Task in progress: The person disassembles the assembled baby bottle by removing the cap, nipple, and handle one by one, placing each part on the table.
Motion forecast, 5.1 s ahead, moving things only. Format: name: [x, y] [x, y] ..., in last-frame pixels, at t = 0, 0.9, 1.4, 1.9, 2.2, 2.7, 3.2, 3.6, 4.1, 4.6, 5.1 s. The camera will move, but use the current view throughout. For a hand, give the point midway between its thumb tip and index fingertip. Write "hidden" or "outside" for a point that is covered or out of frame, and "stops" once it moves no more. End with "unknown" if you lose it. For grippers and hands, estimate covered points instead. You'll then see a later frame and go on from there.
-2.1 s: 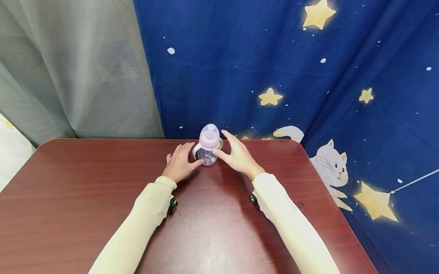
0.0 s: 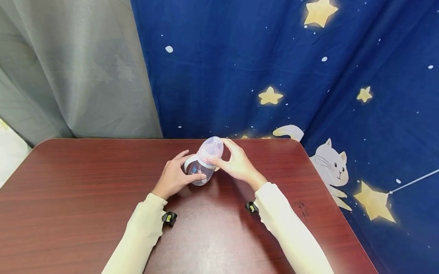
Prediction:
clear baby bottle body: [202, 172] [202, 173] [203, 176] [203, 176] [203, 175] [203, 175] [202, 175] [200, 171] [196, 169] [193, 166] [194, 166]
clear dome bottle cap: [213, 147] [213, 147] [214, 147] [212, 147] [212, 146] [211, 145] [217, 139] [225, 138] [226, 148] [222, 162] [221, 177]
nipple with pink collar and straw: [209, 155] [209, 155] [210, 156] [210, 155] [209, 154] [209, 153] [211, 156] [208, 152] [203, 149] [199, 145] [199, 144]
white bottle handle ring: [204, 163] [204, 164] [205, 165] [205, 165] [205, 164] [205, 163] [206, 165] [203, 162] [199, 159] [196, 156] [195, 156]
left hand: [198, 167] [198, 169] [199, 170] [198, 170] [198, 169] [199, 170] [201, 171] [196, 168] [193, 164] [189, 161] [188, 161]
right hand: [207, 149] [206, 150] [207, 151] [206, 150] [206, 149] [206, 148] [211, 141] [219, 139] [221, 149] [217, 164] [216, 179]

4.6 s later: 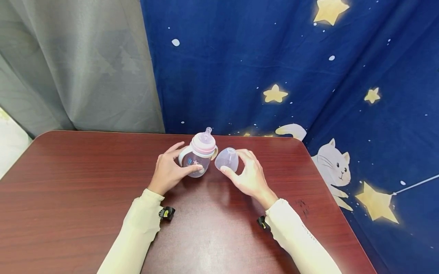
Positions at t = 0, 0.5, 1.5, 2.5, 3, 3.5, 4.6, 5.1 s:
clear dome bottle cap: [227, 160] [225, 175] [223, 184] [224, 190] stops
nipple with pink collar and straw: [204, 142] [204, 141] [201, 140] [203, 141] [208, 143] [213, 146] [212, 148] [214, 151]
right hand: [221, 161] [219, 176] [217, 186] [220, 192] [211, 149] [208, 149] [206, 152] [207, 153]

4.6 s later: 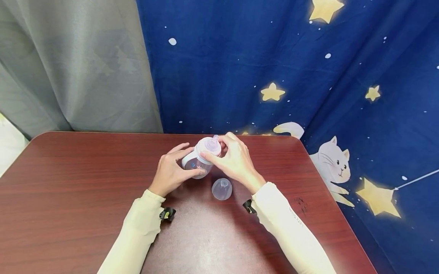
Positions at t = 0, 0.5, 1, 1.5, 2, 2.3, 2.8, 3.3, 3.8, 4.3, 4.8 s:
clear baby bottle body: [199, 166] [199, 168] [195, 159] stops

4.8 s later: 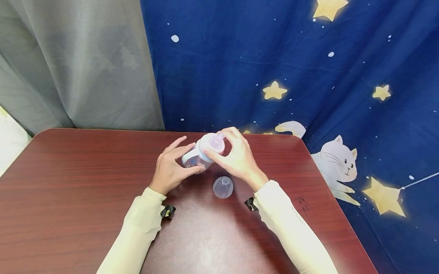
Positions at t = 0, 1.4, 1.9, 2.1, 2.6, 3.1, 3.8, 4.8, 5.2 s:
clear baby bottle body: [197, 159] [197, 159] [197, 158] [197, 158] [198, 157] [200, 155] [201, 155] [196, 151] [194, 149]
nipple with pink collar and straw: [213, 143] [213, 144] [213, 142] [214, 144] [215, 142] [219, 131] [228, 121] [227, 138] [217, 161]
right hand: [205, 146] [206, 144] [205, 143] [205, 143] [208, 142] [212, 130] [221, 119] [221, 136] [210, 162]

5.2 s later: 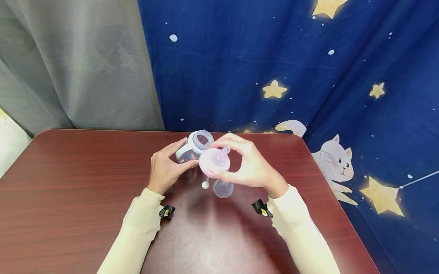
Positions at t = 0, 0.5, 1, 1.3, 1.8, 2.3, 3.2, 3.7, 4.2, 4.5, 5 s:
nipple with pink collar and straw: [215, 161] [208, 172] [209, 166] [209, 165] [207, 167] stops
right hand: [208, 162] [202, 173] [203, 167] [203, 166] [200, 168] [200, 171] [201, 169] [207, 152] [201, 143] [197, 146] [197, 143]

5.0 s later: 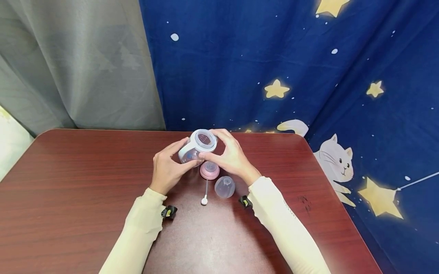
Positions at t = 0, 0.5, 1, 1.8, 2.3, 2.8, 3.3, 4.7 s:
white bottle handle ring: [200, 145] [207, 135] [214, 138] [218, 168] [218, 182] [221, 190] [223, 195] [225, 206]
right hand: [199, 144] [208, 136] [215, 141] [217, 172] [217, 186] [220, 194] [222, 199] [227, 213]

